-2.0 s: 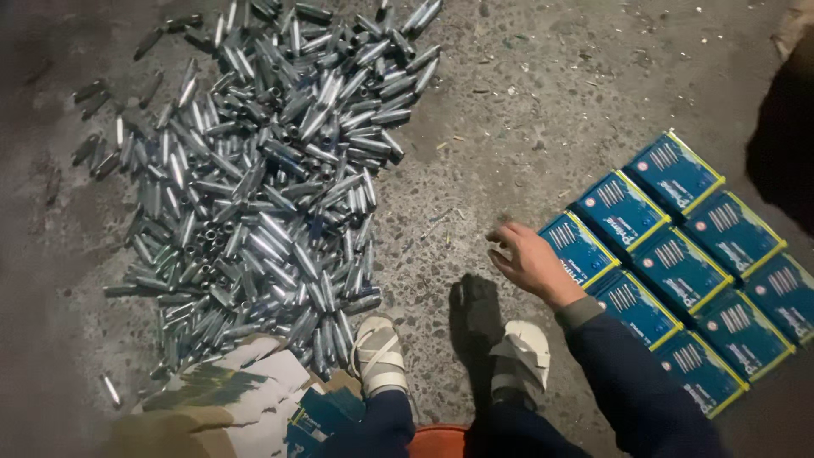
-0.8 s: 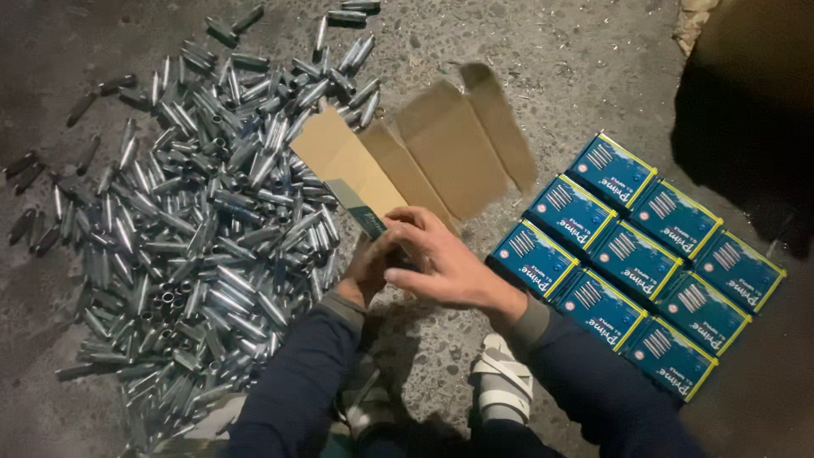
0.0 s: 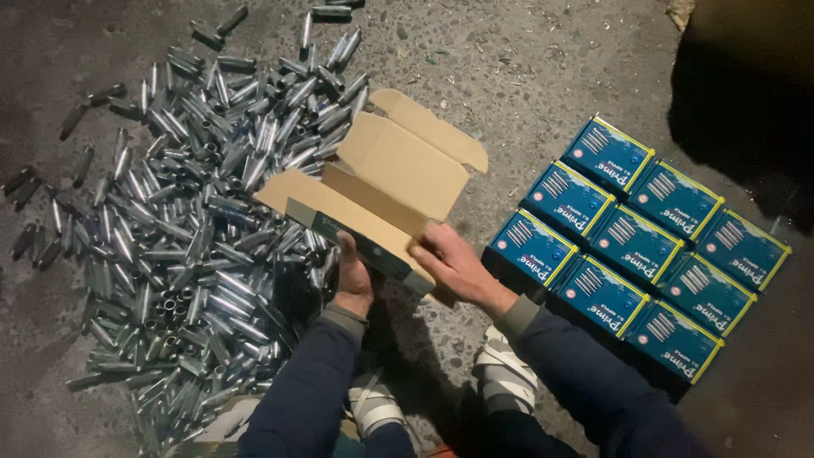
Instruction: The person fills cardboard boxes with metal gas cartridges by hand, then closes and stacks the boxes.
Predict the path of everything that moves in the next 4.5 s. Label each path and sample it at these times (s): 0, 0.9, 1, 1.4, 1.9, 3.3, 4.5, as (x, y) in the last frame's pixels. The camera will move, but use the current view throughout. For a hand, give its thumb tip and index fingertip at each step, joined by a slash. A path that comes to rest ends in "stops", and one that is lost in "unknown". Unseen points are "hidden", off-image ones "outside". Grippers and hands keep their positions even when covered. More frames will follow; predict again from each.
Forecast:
blue cardboard box: (379, 210) (370, 213) (389, 214) (437, 254) (412, 243) (399, 247) (410, 219)
left hand: (341, 231)/(370, 208) (370, 267)/(380, 251) (387, 283)/(387, 258) (441, 314)/(421, 229) (404, 294)/(389, 217) (386, 258)/(374, 259) (402, 276)/(370, 217)
right hand: (413, 253)/(431, 254) (425, 240)/(427, 241) (405, 251)/(414, 270) (408, 262)/(420, 260) (404, 260)/(416, 260) (447, 246)/(453, 238) (442, 273)/(443, 208)

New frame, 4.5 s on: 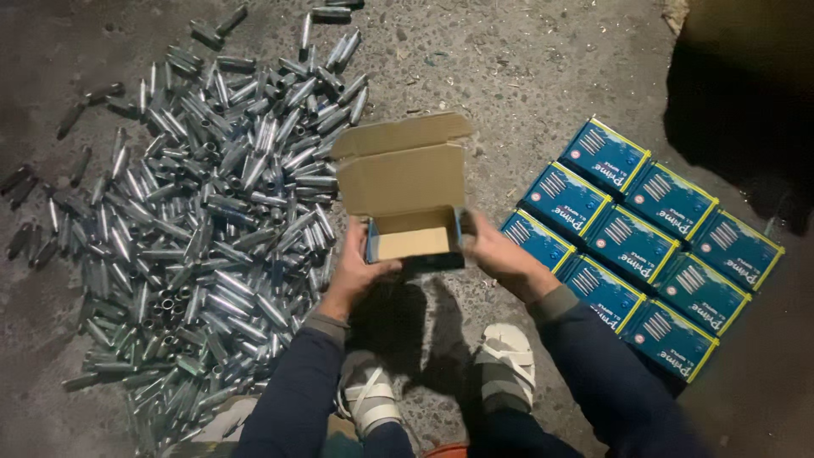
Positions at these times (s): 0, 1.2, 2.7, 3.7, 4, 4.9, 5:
blue cardboard box: (410, 216) (427, 229) stops
handful of metal cartridges: hidden hidden (283, 237) (344, 234) (398, 243) (408, 255) (407, 258)
left hand: (401, 273)/(369, 214) (380, 280)/(346, 244) (310, 255)/(284, 225) (350, 217)/(343, 221) (399, 239)/(382, 234) (397, 261)/(380, 253) (400, 268)/(388, 256)
right hand: (441, 270)/(441, 206) (439, 231)/(430, 208) (396, 261)/(397, 257) (406, 276)/(395, 262) (394, 241)/(407, 230) (409, 254)/(425, 247) (411, 257)/(423, 247)

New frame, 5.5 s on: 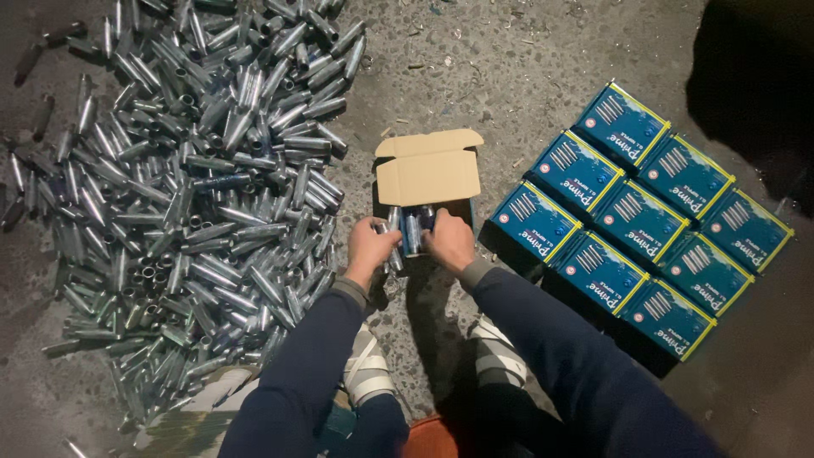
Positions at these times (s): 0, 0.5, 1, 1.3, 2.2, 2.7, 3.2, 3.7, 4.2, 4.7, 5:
handful of metal cartridges: (407, 232) (400, 233) (413, 233) (415, 233) (426, 232) stops
left hand: (400, 237)/(387, 227) (405, 231)/(389, 221) (408, 232)/(399, 224) (413, 228)/(405, 223) (421, 222)/(415, 216) (414, 213)/(405, 206) (404, 216)/(393, 208) (305, 232)/(293, 205) (263, 244)/(255, 216) (269, 244)/(258, 232) (261, 240)/(245, 232)
right hand: (428, 229)/(440, 225) (411, 210)/(430, 212) (446, 218)/(457, 216) (446, 224)/(453, 223) (452, 226)/(459, 231) (458, 235)/(475, 225) (468, 232)/(480, 217) (447, 215)/(456, 201) (286, 252)/(282, 244) (283, 248)/(285, 240) (301, 261)/(297, 237)

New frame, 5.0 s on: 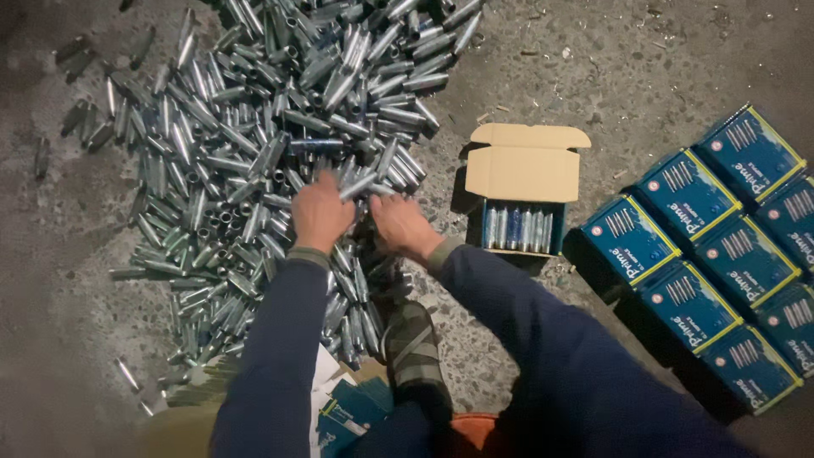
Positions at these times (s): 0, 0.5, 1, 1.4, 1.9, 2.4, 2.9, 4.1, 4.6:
handful of metal cartridges: (341, 191) (349, 213) (470, 220) (472, 220) (477, 220) (483, 221) (485, 219) (422, 217) (498, 226)
handful of metal cartridges: (385, 204) (394, 232) (522, 219) (511, 217) (516, 214) (519, 220) (516, 224) (521, 227) (531, 230)
left hand: (349, 209)/(335, 198) (358, 205)/(360, 204) (482, 222)/(470, 219) (481, 220)/(470, 225) (490, 223)/(474, 225) (491, 223)/(477, 225) (492, 226)/(476, 224) (436, 205)/(426, 206) (511, 218)/(497, 210)
right hand: (380, 236)/(382, 212) (391, 260)/(386, 249) (498, 231)/(519, 226) (495, 234)/(510, 220) (503, 232)/(516, 219) (519, 231)/(527, 232) (518, 232)/(526, 227) (542, 226)/(546, 215) (545, 222)/(545, 220)

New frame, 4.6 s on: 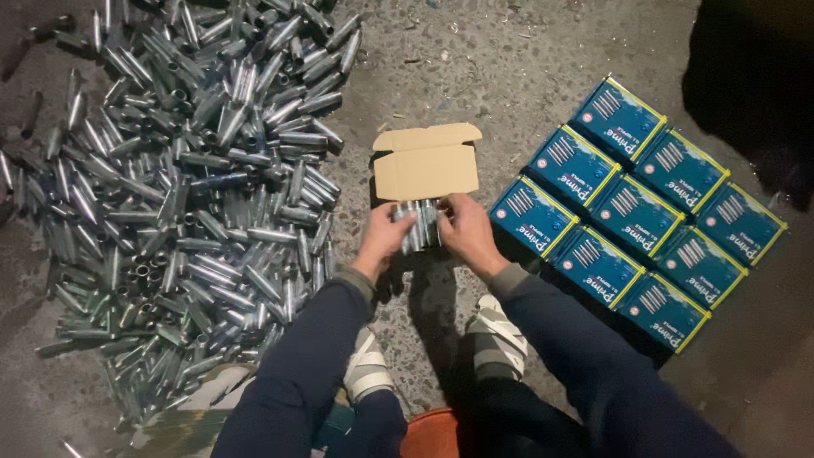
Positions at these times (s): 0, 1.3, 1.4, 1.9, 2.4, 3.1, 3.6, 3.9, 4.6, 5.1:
blue cardboard box: (426, 197) (429, 193) (427, 194) (429, 201) (436, 232) (414, 200) (418, 230) (421, 226) (417, 224) (415, 208)
left hand: (417, 215)/(406, 209) (414, 208)/(404, 201) (410, 210)/(396, 203) (426, 210)/(388, 205) (384, 226)/(387, 218) (420, 235)/(389, 244) (416, 267)/(390, 234) (403, 253)/(391, 230) (394, 251)/(381, 227) (389, 207)/(382, 220)
right hand: (441, 213)/(443, 211) (459, 217)/(471, 215) (460, 221)/(474, 215) (449, 209)/(485, 192) (455, 207)/(465, 207) (424, 179)/(467, 159) (435, 259)/(455, 225) (440, 239)/(461, 231) (441, 249)/(456, 246) (442, 188)/(450, 199)

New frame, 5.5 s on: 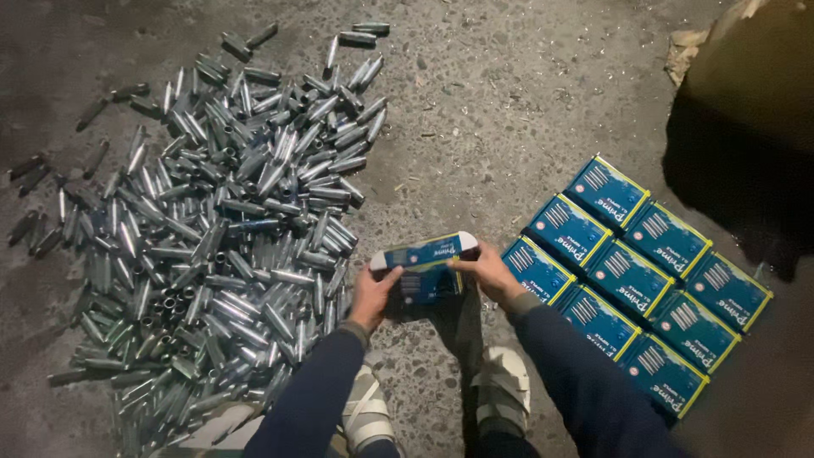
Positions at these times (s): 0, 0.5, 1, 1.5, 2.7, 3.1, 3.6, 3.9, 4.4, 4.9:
blue cardboard box: (427, 271) (426, 271) (428, 287) (426, 282) (426, 286) (427, 285) (424, 273) (425, 281) (446, 274) (781, 287)
left hand: (405, 265)/(399, 262) (392, 294)/(405, 269) (398, 280)/(387, 262) (402, 290)/(390, 275) (398, 275)/(393, 268) (403, 271)/(397, 267) (419, 311)/(419, 272) (410, 285)/(409, 268) (450, 269)/(429, 253) (413, 265)/(407, 245)
right hand: (447, 261)/(462, 260) (462, 287)/(447, 268) (455, 278)/(476, 268) (455, 282)/(461, 258) (454, 262)/(455, 260) (451, 257)/(456, 260) (418, 266)/(418, 228) (423, 276)/(423, 247) (471, 269)/(461, 246) (730, 280)/outside

